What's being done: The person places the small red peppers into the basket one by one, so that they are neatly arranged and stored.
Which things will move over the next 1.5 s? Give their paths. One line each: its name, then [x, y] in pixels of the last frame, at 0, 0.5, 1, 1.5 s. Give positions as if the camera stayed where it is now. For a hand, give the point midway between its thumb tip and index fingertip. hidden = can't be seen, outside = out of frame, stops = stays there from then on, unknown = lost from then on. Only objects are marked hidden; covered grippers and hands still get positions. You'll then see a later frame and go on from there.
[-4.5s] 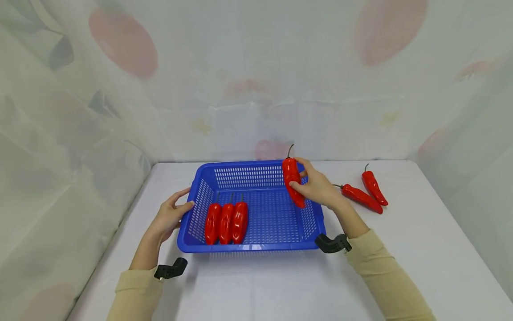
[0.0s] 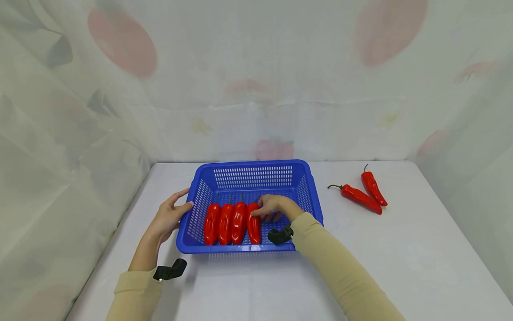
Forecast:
right hand: [249, 214] [253, 206] [256, 196] [261, 184]

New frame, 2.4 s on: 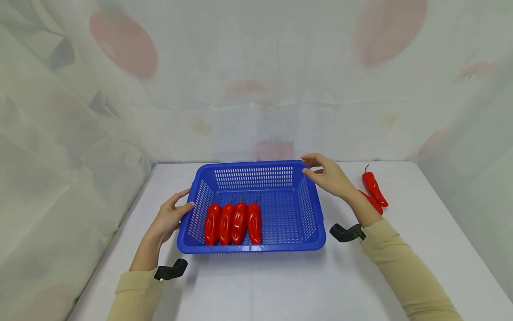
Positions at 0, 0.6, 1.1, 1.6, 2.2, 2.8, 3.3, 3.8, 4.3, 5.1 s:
small red pepper: [367, 199] [367, 199] [367, 199] [367, 199] [357, 197] [358, 197] [358, 198] [358, 197] [356, 191] [347, 181]

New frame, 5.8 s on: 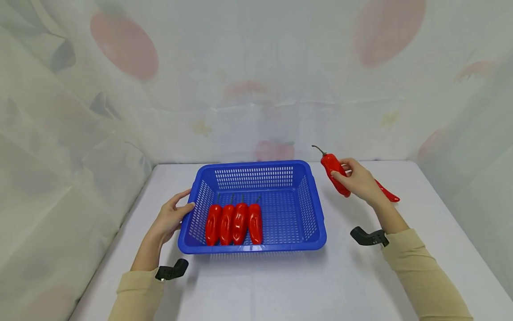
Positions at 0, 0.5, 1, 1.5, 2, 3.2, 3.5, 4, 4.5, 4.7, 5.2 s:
small red pepper: [336, 174] [326, 171] [314, 172] [299, 179] [287, 186] [274, 207] [273, 211] [269, 217] [268, 221] stops
right hand: [332, 167] [322, 159] [308, 158] [293, 165] [280, 172] [266, 194] [265, 198] [262, 204] [260, 209] stops

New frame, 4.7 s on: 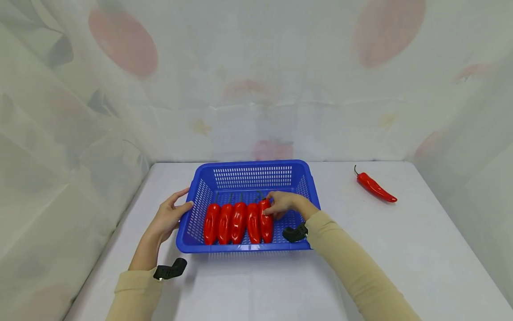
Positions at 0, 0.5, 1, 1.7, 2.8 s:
right hand: [259, 208] [260, 210] [259, 210] [261, 202] [268, 180]

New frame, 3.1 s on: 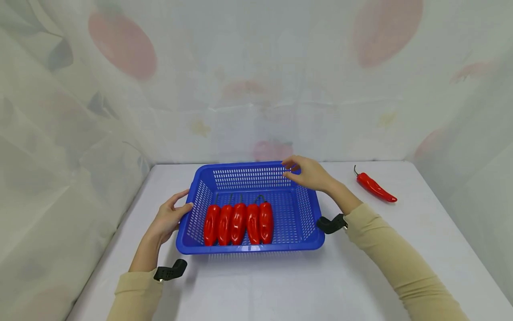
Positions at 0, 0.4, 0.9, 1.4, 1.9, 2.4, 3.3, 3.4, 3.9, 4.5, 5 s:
small red pepper: [375, 188] [375, 188] [375, 188] [375, 188] [375, 188] [375, 188] [373, 185] [372, 185] [373, 185] [369, 176] [360, 170]

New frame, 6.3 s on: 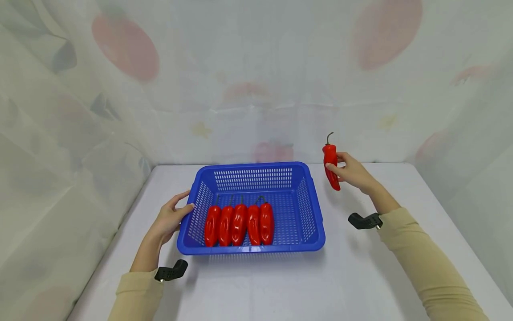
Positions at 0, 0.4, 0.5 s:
small red pepper: [331, 167] [320, 167] [317, 167]
right hand: [326, 161] [314, 161] [312, 162]

